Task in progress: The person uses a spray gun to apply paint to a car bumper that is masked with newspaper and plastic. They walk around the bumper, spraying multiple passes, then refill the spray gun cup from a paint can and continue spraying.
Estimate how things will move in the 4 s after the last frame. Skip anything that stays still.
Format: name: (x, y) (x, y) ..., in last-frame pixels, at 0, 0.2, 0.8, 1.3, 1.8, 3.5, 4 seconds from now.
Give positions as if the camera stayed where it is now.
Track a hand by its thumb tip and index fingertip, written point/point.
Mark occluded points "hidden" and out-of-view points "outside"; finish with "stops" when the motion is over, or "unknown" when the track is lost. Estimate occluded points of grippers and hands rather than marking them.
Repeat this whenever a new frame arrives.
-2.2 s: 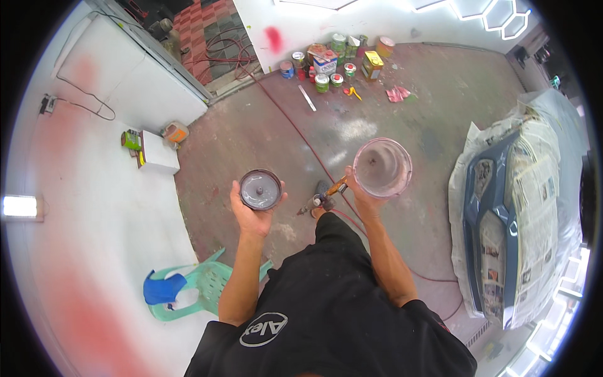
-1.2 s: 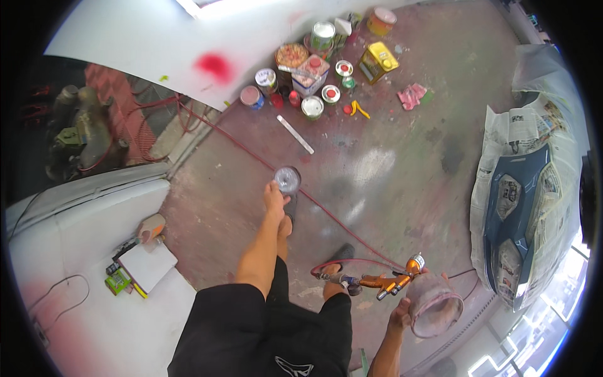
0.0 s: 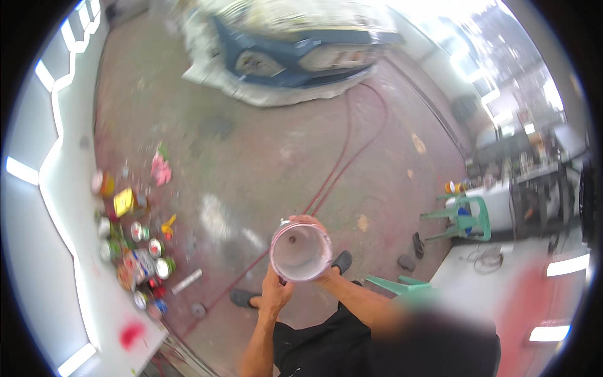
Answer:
orange spray gun with paint cup: (297, 253) (354, 219) (435, 128) (444, 102) (455, 94) (427, 106) (434, 107)
red air hose: (330, 184) (397, 166) (431, 180) (447, 122) (457, 109) (439, 111) (446, 111)
left hand: (295, 279)/(282, 257) (338, 239)/(333, 225) (436, 146)/(435, 141) (444, 112)/(445, 109) (455, 102)/(454, 99) (428, 107)/(426, 103) (435, 109)/(434, 104)
right hand: (283, 271)/(305, 217) (364, 235)/(399, 183) (461, 151)/(463, 144) (459, 192)/(457, 200) (478, 160)/(477, 166) (465, 126)/(464, 131) (464, 125)/(463, 131)

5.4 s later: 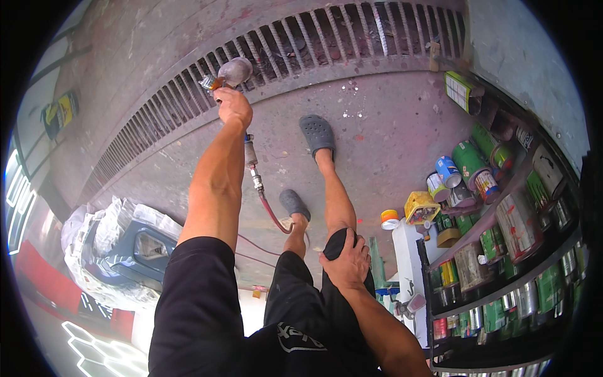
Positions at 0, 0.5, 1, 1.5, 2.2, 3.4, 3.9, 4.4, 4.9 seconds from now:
orange spray gun with paint cup: (224, 81) (224, 80) (225, 81) (225, 80) (224, 81) (223, 88) (231, 204) (283, 302) (332, 333)
red air hose: (277, 222) (278, 223) (277, 223) (278, 223) (277, 223) (271, 233) (286, 295) (270, 310) (296, 322)
left hand: (232, 101)/(215, 89) (235, 100)/(217, 89) (235, 100)/(217, 89) (235, 100)/(217, 89) (235, 101)/(216, 90) (233, 112)/(213, 100) (234, 230)/(225, 218) (297, 307)/(293, 305) (327, 332)/(328, 328)
right hand: (324, 256)/(352, 229) (325, 255)/(353, 228) (325, 255)/(353, 228) (325, 254)/(353, 227) (324, 254)/(352, 228) (329, 251)/(356, 224) (341, 251)/(361, 218) (316, 255)/(328, 230) (236, 249)/(237, 244)

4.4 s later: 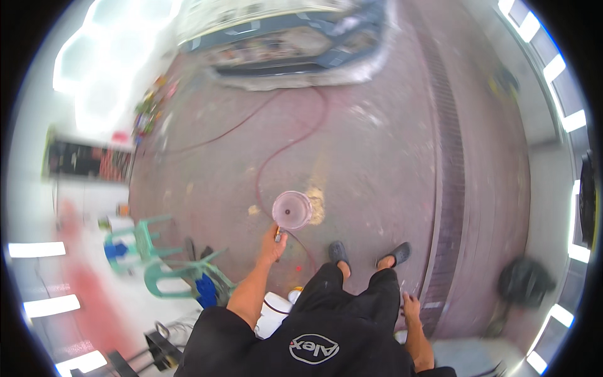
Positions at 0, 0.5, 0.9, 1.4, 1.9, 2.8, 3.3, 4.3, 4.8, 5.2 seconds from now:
orange spray gun with paint cup: (287, 217) (192, 262) (176, 253) (147, 216) (119, 186) (107, 156) (123, 150) (145, 127) (147, 123) (148, 122)
red air hose: (259, 184) (205, 202) (201, 153) (163, 132) (131, 141) (110, 154) (125, 144) (134, 143) stops
left hand: (282, 237)/(278, 228) (201, 257)/(209, 259) (180, 243)/(188, 243) (149, 208)/(155, 209) (122, 179)/(126, 181) (108, 152)/(110, 153) (125, 146)/(125, 148) (144, 130)/(144, 131) stops
right hand: (403, 291)/(406, 294) (398, 217)/(396, 217) (232, 94)/(238, 98) (219, 125)/(223, 128) (168, 112)/(173, 114) (141, 108)/(146, 108) (140, 109)/(146, 103) (145, 105)/(145, 98) (142, 108)/(138, 101) (141, 107)/(135, 105)

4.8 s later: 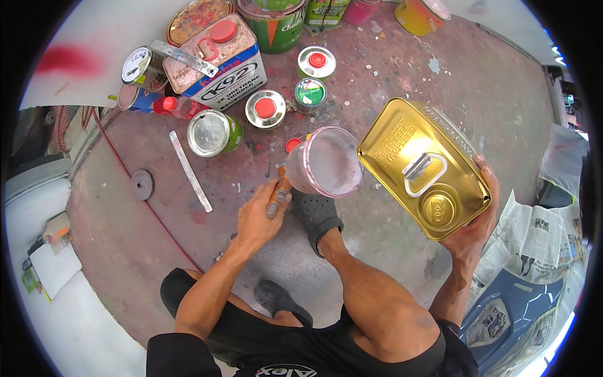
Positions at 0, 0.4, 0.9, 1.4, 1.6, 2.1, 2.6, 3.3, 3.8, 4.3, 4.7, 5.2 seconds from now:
orange spray gun with paint cup: (306, 172) (314, 176) (310, 175) (314, 175) (311, 173) (292, 160) (236, 199) (252, 219) (234, 232) (201, 254) (185, 273) (167, 247)
round gray paint cup lid: (141, 185) (141, 185) (141, 185) (141, 185) (141, 185) (141, 185) (141, 185) (141, 185) (141, 185) (141, 185) (146, 177) (112, 269)
yellow rectangular thinner can: (426, 168) (424, 172) (418, 163) (427, 166) (419, 166) (414, 96) (402, 67) (388, 67) stops
pink rag: (426, 156) (426, 156) (426, 156) (426, 156) (426, 156) (426, 156) (426, 156) (414, 154) (392, 137) (392, 137) hidden hidden
red air hose: (174, 240) (172, 241) (170, 242) (170, 241) (169, 241) (166, 228) (171, 228) (172, 236) (182, 262) (157, 231) (207, 365) outside
left hand: (287, 196)/(276, 179) (292, 199)/(283, 183) (289, 198)/(280, 181) (293, 200)/(285, 183) (292, 199)/(284, 182) (282, 191)/(276, 183) (241, 221)/(241, 214) (246, 241)/(241, 226) (227, 250)/(224, 241) (214, 277)/(209, 270) (202, 293)/(194, 288) (184, 266)/(172, 258)
right hand: (423, 206)/(485, 165) (429, 206)/(476, 180) (430, 201)/(470, 182) (438, 204)/(477, 185) (429, 205)/(476, 177) (401, 132)/(439, 114) (379, 81)/(419, 82) (419, 158)/(430, 154) (274, 146)/(274, 131) (176, 192)/(165, 175) (152, 190)/(138, 169) (147, 290)/(96, 253)

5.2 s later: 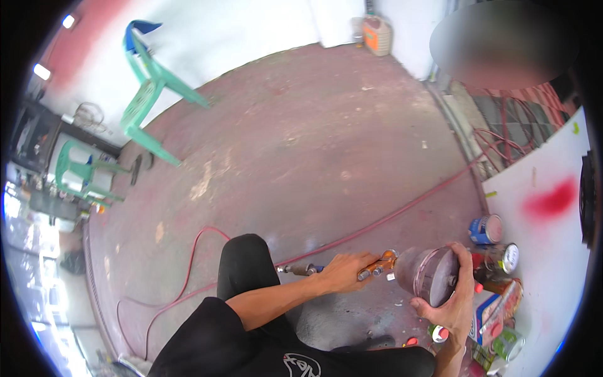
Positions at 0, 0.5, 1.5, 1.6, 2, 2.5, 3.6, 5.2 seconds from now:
orange spray gun with paint cup: (396, 266) (431, 282) (278, 74) (258, 61) (211, 34) (223, 19) (300, 68) (292, 62)
round gray paint cup lid: (443, 277) (472, 308) (249, 37) (227, 30) (172, 9) outside (286, 18) (277, 6)
red air hose: (203, 232) (214, 239) (272, 242) (264, 239) (232, 224) (238, 243) (248, 271) (244, 256)
left hand: (374, 277)/(379, 258) (400, 289)/(416, 269) (295, 91)/(299, 100) (270, 78)/(276, 84) (223, 46)/(227, 48) (231, 34)/(239, 41) (297, 86)/(298, 87) (289, 75)/(291, 78)
right hand: (413, 305)/(454, 247) (439, 312)/(487, 282) (408, 285)/(454, 258) (407, 295)/(450, 267) (395, 316)/(431, 289) (393, 319)/(425, 294) (387, 327)/(421, 301) (380, 329)/(412, 306)

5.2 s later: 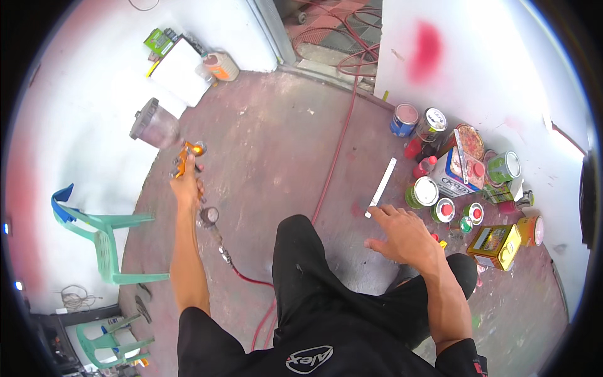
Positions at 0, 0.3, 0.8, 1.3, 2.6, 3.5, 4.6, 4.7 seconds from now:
orange spray gun with paint cup: (179, 144) (162, 149) (166, 150) (137, 140) (136, 161) (154, 157) (146, 156) (143, 158)
round gray paint cup lid: (143, 119) (115, 146) (122, 147) (84, 151) (86, 182) (105, 164) (99, 169) (96, 168)
red air hose: (254, 281) (260, 278) (253, 276) (259, 267) (264, 267) (266, 275) (259, 271) (256, 275)
left hand: (184, 153)/(186, 154) (186, 154)/(191, 157) (183, 156)/(183, 153) (152, 144)/(150, 142) (161, 161)/(166, 158) (167, 164)/(166, 161) (160, 161)/(165, 159) (159, 163)/(163, 162)

